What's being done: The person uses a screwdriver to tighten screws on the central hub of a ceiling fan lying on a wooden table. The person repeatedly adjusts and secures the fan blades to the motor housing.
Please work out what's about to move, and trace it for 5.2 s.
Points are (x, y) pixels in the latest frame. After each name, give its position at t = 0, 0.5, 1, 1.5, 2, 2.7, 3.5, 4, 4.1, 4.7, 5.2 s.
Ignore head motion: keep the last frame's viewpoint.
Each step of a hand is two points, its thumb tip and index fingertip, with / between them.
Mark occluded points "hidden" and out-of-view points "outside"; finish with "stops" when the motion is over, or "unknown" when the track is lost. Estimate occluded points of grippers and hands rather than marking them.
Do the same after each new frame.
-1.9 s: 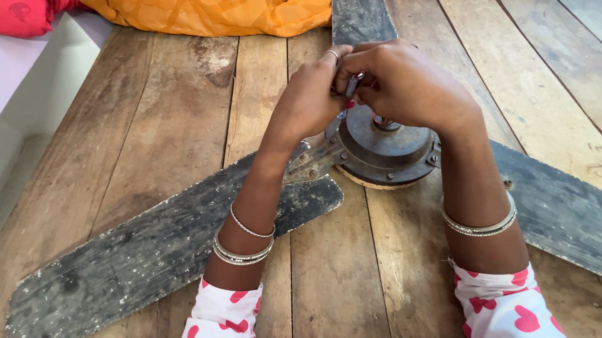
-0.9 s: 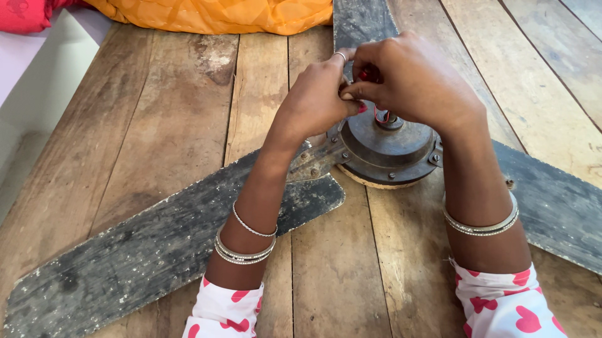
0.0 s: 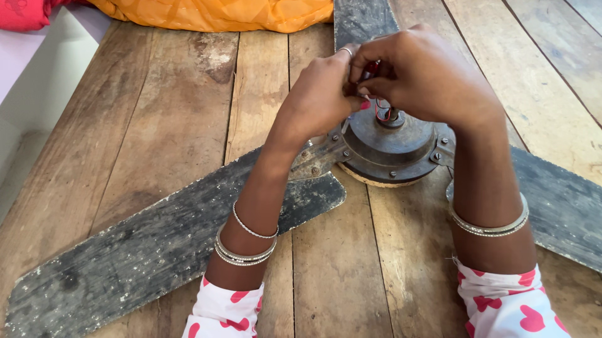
clear screwdriver with red cap: (365, 98) (366, 106) (367, 104) (364, 103) (366, 104) (372, 108) (371, 110) stops
left hand: (365, 104)/(357, 70) (373, 115)/(365, 78) (372, 113)/(366, 75) (372, 120)/(360, 74) (372, 124)/(368, 76) (378, 122)/(375, 74) (367, 112)/(379, 39) (368, 114)/(375, 38) (370, 116)/(374, 38) (366, 110)/(370, 35) (364, 106)/(374, 36)
right hand: (368, 87)/(356, 75) (376, 96)/(366, 90) (375, 95)/(367, 89) (369, 97)/(359, 91) (368, 97)/(359, 89) (373, 94)/(368, 87) (380, 97)/(371, 92) (377, 97)/(368, 92) stops

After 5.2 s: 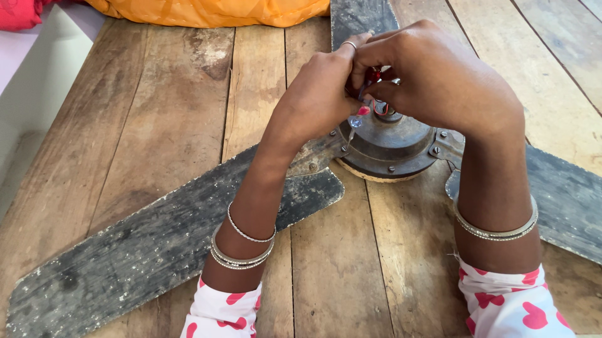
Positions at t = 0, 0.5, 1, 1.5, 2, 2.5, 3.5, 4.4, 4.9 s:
clear screwdriver with red cap: (363, 106) (362, 105) (359, 100) (360, 103) (357, 101) (362, 105) (425, 131) (435, 125) (431, 126)
left hand: (359, 99)/(368, 27) (366, 109)/(364, 38) (354, 115)/(362, 37) (369, 118)/(362, 59) (365, 114)/(362, 68) (373, 123)/(374, 67) (415, 138)/(450, 77) (427, 140)/(444, 79) (425, 144)/(434, 89)
right hand: (372, 89)/(360, 83) (362, 83)/(356, 71) (366, 97)/(355, 84) (365, 88)/(362, 88) (358, 88)/(352, 80) (363, 97)/(362, 82) (416, 127)/(439, 114) (432, 121)/(452, 99) (424, 137)/(441, 98)

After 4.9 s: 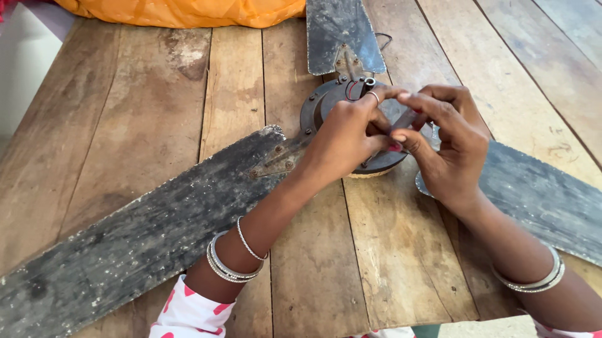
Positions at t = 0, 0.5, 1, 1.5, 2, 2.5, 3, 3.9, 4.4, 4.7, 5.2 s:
clear screwdriver with red cap: (400, 125) (396, 128) (389, 138) (405, 140) (402, 133) (402, 126) (446, 102) (433, 109) (425, 114) (428, 113) (430, 108)
left hand: (395, 142)/(402, 89) (390, 144)/(397, 88) (387, 147)/(385, 104) (384, 149)/(389, 93) (390, 154)/(386, 94) (386, 147)/(379, 88) (383, 161)/(386, 136) (386, 160)/(388, 141) stops
right hand: (392, 135)/(407, 98) (385, 130)/(403, 98) (379, 141)/(392, 109) (382, 136)/(404, 113) (383, 135)/(405, 110) (391, 129)/(401, 102) (443, 88)/(458, 79) (427, 91)/(448, 65) (424, 104)/(433, 80) (423, 94)/(426, 67) (433, 91)/(440, 68)

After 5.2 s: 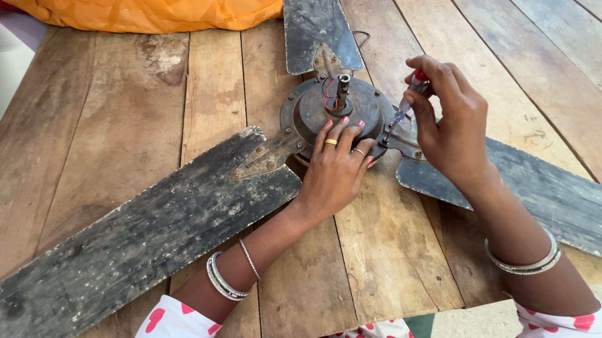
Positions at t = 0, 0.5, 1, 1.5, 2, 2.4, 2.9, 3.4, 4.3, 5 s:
clear screwdriver with red cap: (405, 105) (403, 108) (404, 108) (409, 112) (403, 115) (408, 117) (411, 112) (428, 95) (416, 102) (414, 103)
right hand: (408, 89)/(412, 66) (400, 92)/(405, 60) (394, 99)/(406, 73) (393, 103)/(421, 78) (391, 106)/(396, 83) (401, 121)/(406, 99) (396, 108)/(414, 84) (426, 72)/(442, 62) (418, 87)/(427, 78) (418, 99)/(422, 81)

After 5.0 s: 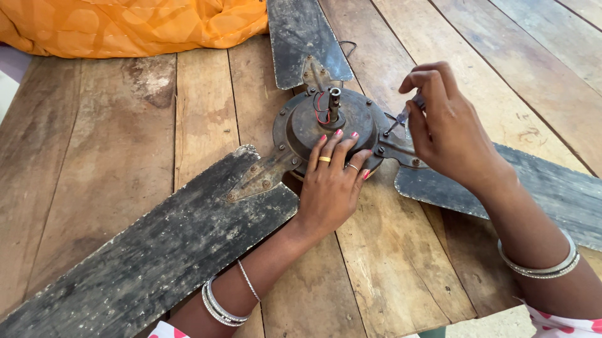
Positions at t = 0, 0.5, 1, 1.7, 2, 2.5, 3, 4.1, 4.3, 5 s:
right hand: (411, 107)/(414, 90) (403, 97)/(412, 79) (409, 101)/(420, 91) (410, 107)/(411, 84) (408, 98)/(413, 66) (406, 104)/(424, 89) (398, 100)/(403, 92) (400, 112)/(419, 91) (400, 104)/(426, 92) (398, 106)/(419, 90)

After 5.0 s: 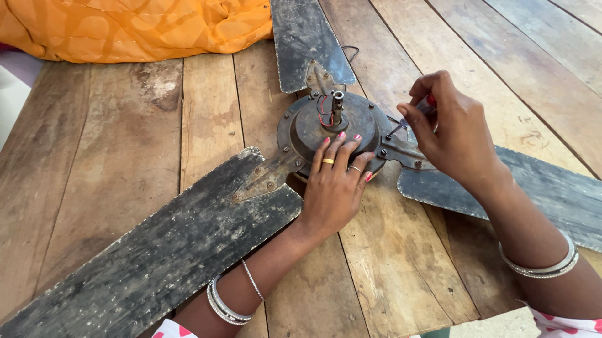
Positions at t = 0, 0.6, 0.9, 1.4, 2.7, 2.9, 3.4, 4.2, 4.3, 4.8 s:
clear screwdriver with red cap: (412, 115) (410, 116) (410, 116) (416, 115) (409, 127) (408, 127) (413, 127) (408, 128) (408, 127) (412, 116)
right hand: (398, 108)/(419, 93) (397, 112)/(417, 95) (397, 113)/(415, 96) (409, 101)/(427, 86) (408, 111)/(412, 99) (406, 112)/(411, 101) (411, 112)/(415, 102) (393, 125)/(405, 100) (394, 121)/(405, 98) (405, 115)/(429, 81)

